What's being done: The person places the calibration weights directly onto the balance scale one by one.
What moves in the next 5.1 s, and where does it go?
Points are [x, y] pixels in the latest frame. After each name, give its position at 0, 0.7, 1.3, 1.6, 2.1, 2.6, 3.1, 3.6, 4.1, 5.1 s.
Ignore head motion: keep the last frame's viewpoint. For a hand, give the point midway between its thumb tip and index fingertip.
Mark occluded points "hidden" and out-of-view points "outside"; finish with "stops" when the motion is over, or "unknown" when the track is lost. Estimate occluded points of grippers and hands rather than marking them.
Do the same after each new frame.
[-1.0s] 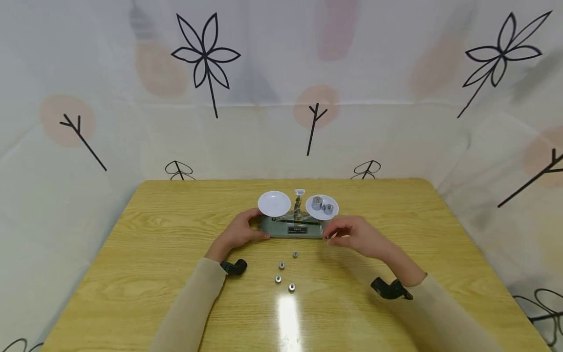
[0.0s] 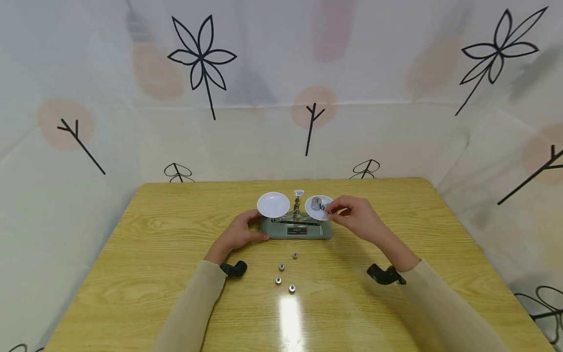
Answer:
right hand: [336, 216] [332, 214] [334, 213] [341, 209] [355, 209] [351, 218] [338, 225] [333, 226] stops

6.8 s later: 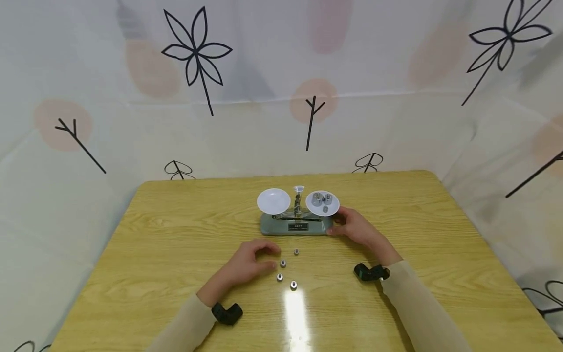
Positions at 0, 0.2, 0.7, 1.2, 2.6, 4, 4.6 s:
small steel calibration weight: [283, 263] [283, 263] [283, 263] [282, 263] [281, 260] [275, 236] [268, 220]
left hand: [287, 260] [291, 263] [293, 266] [294, 267] [290, 266] [286, 240] [278, 223]

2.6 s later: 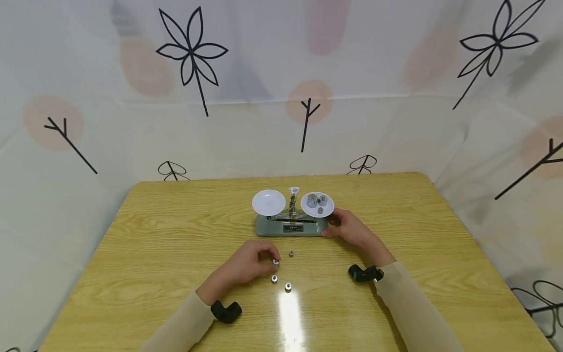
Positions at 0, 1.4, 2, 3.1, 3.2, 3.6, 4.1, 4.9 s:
small steel calibration weight: [276, 261] [270, 238] [264, 221] [260, 198] [262, 198] [265, 198] [266, 199] [267, 203]
left hand: [285, 267] [281, 241] [274, 225] [269, 204] [271, 203] stops

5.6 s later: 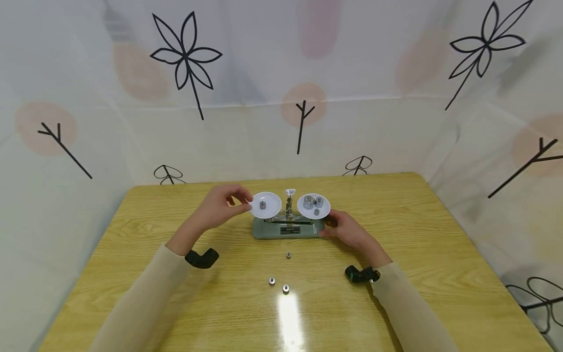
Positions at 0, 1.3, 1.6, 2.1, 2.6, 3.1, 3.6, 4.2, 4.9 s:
small steel calibration weight: [272, 281] [272, 281] [272, 281] [272, 281] [271, 281] [272, 281] [271, 279] [270, 277] [264, 260]
left hand: [259, 206] [268, 258] [277, 269] [284, 283] [286, 287] [286, 287] [283, 285] [280, 283] [274, 265]

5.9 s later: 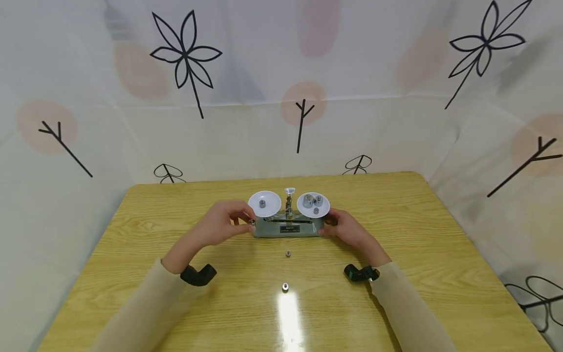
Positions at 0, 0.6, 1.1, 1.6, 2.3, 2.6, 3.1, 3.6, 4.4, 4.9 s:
small steel calibration weight: [252, 222] [253, 207] [255, 207] stops
left hand: [262, 228] [263, 212] [265, 211] [268, 210] [268, 208] [265, 208] [257, 208] [255, 218] [267, 243] [279, 262]

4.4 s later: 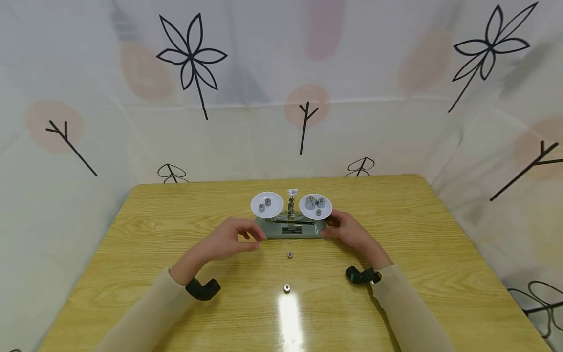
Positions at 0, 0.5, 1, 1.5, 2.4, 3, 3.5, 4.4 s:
small steel calibration weight: [287, 288] [287, 288] [287, 288] [287, 288] [286, 284] [284, 282] [284, 273] [279, 245]
left hand: [270, 245] [283, 264] [294, 281] [299, 290] [297, 291] [295, 287] [293, 278] [288, 248]

